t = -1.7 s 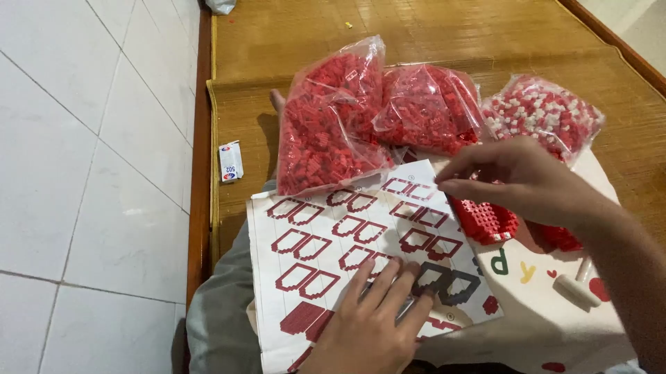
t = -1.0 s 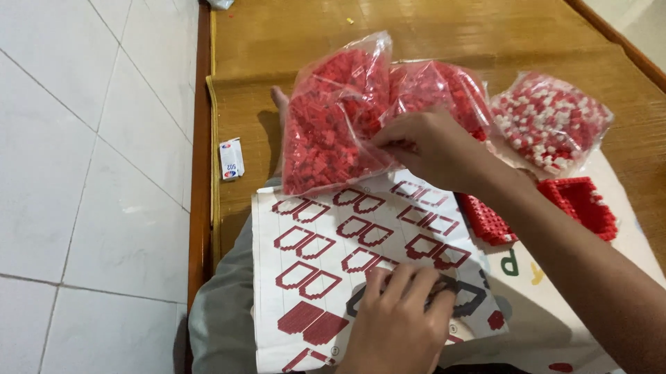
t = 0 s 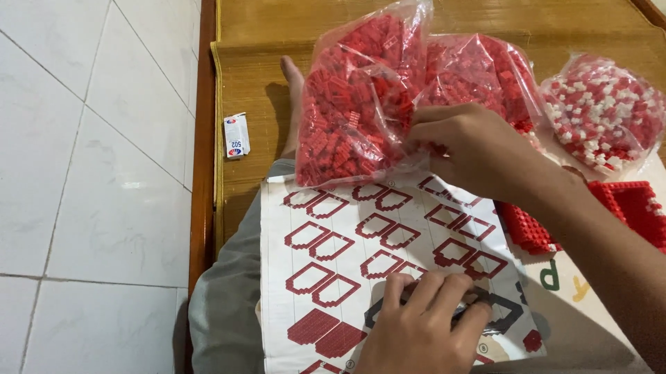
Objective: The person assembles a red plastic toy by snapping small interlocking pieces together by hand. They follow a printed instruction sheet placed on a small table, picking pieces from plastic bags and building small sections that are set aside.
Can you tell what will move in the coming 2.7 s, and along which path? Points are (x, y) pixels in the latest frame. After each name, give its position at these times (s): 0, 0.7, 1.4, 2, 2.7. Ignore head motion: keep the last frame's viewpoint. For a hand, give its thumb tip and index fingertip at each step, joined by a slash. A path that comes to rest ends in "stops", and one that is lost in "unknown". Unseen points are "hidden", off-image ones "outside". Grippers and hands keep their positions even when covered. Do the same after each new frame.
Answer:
left hand: (471, 306)/(479, 311) (477, 305)/(482, 308) (467, 303)/(462, 283) (481, 316)/(480, 303) (451, 275)/(445, 257)
right hand: (422, 153)/(403, 150) (408, 167)/(399, 153) (491, 206)/(495, 204) (470, 326)/(479, 308) (454, 284)/(459, 271)

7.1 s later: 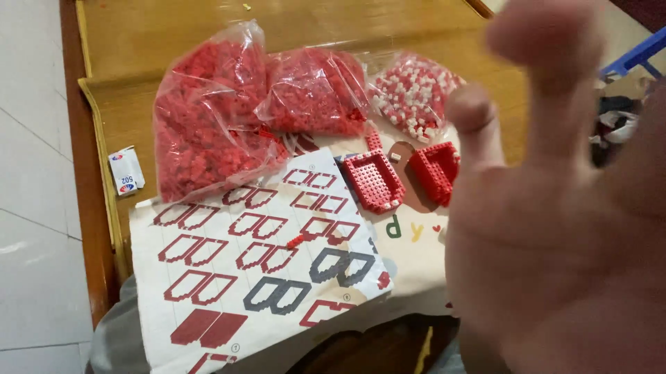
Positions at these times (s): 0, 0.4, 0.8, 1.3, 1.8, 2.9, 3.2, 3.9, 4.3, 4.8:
right hand: outside/(223, 334) (328, 273)/(315, 232) (317, 263)/(306, 225) (300, 251)/(299, 245) (303, 248)/(298, 239) (303, 253)/(302, 244) (305, 256)/(304, 245) (306, 254)/(303, 246) (312, 251)/(304, 240) (370, 111)/(369, 105)

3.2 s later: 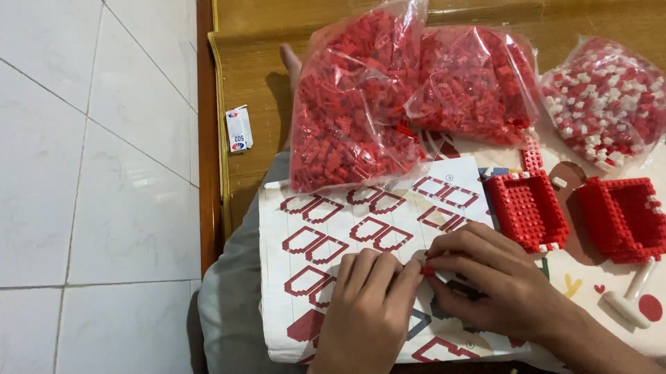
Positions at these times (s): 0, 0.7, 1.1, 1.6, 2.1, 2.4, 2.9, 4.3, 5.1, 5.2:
small red and white brick assembly: (426, 270) (424, 270) (425, 270) (425, 278) (426, 273) (427, 274) (427, 274) (393, 254) (398, 256) (397, 256)
left hand: (416, 263)/(413, 265) (413, 273)/(415, 263) (415, 273)/(416, 268) (403, 268)/(406, 295) (421, 276)/(410, 284) (420, 278)/(413, 282) (425, 278)/(414, 282) (386, 263)/(392, 244) stops
right hand: (426, 277)/(428, 266) (429, 277)/(426, 266) (436, 275)/(429, 260) (535, 110)/(534, 101) (523, 137)/(512, 123) (524, 141)/(512, 123) (531, 131)/(529, 121) (413, 262)/(410, 250) stops

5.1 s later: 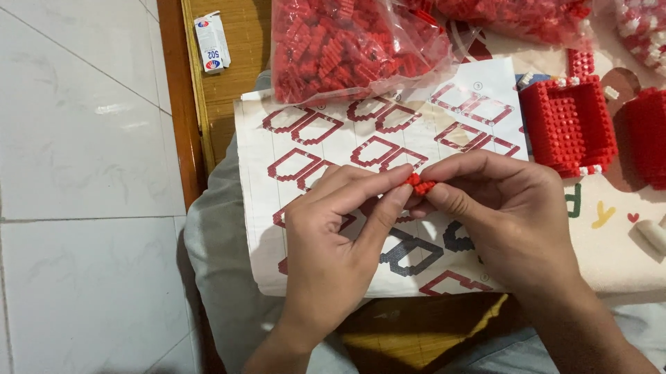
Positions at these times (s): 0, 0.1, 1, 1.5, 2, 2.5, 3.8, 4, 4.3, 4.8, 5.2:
small red and white brick assembly: (414, 182) (414, 182) (414, 184) (413, 185) (412, 186) (409, 188) (432, 246) (430, 247) (431, 245) (431, 249) (428, 238)
left hand: (403, 189)/(409, 165) (403, 189)/(409, 165) (404, 192)/(411, 171) (405, 193)/(412, 174) (405, 192)/(413, 175) (404, 192)/(413, 178) (438, 246)/(433, 237) (436, 247)/(433, 239) (435, 244)/(429, 244) (443, 251)/(432, 251) (445, 243)/(428, 245)
right hand: (423, 192)/(422, 177) (424, 192)/(424, 177) (426, 192)/(424, 178) (422, 191)/(423, 179) (419, 188)/(421, 179) (416, 184)/(421, 181) (440, 250)/(441, 249) (441, 257)/(439, 244) (438, 254)/(450, 244) (442, 259)/(447, 233) (475, 220)/(474, 203)

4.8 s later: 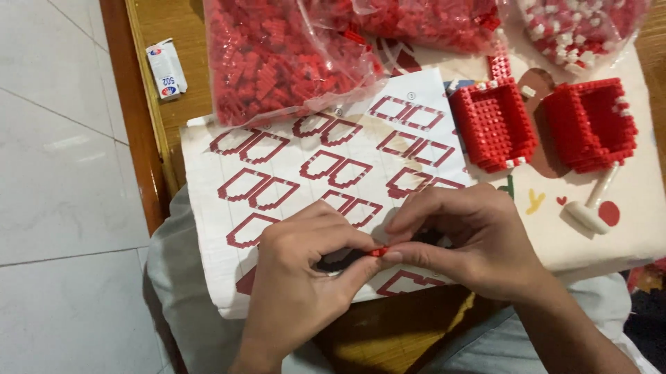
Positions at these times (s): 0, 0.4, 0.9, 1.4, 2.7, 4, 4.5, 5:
small red and white brick assembly: (379, 251) (372, 242) (348, 204) (339, 206) (298, 169) (351, 201) (336, 199) (340, 201)
small red brick: hidden hidden hidden hidden (379, 169) hidden (385, 201) (376, 201)
left hand: (389, 252)/(377, 253) (388, 244)/(373, 249) (356, 217)/(349, 209) (346, 217)/(342, 205) (292, 185)/(290, 163) (354, 225)/(352, 202) (346, 216)/(321, 178) (342, 214)/(334, 201)
right hand: (390, 260)/(393, 234) (415, 220)/(412, 205) (485, 36)/(485, 33) (488, 34)/(489, 36) (364, 190)/(377, 160) (372, 199)/(371, 178) (388, 217)/(373, 183) (378, 217)/(368, 191)

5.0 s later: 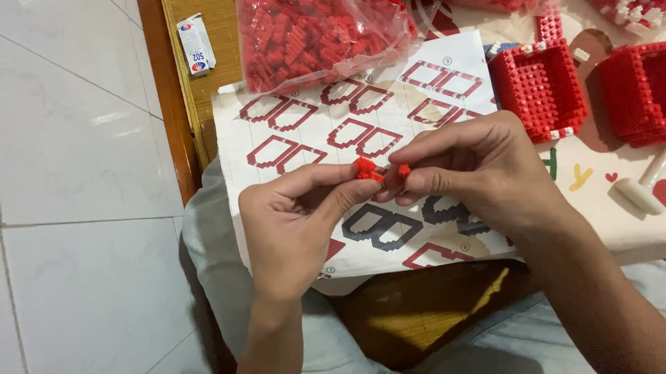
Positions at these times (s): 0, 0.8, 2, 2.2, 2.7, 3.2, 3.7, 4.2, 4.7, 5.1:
small red brick: (404, 171) (397, 172) (386, 173) (383, 167) stops
left hand: (369, 183)/(361, 170) (370, 182)/(371, 171) (370, 178)/(369, 169) (368, 173)/(370, 170) stops
right hand: (406, 187)/(396, 160) (407, 190)/(395, 167) (397, 182)/(389, 167) (393, 179)/(384, 162) (393, 174)/(384, 155) stops

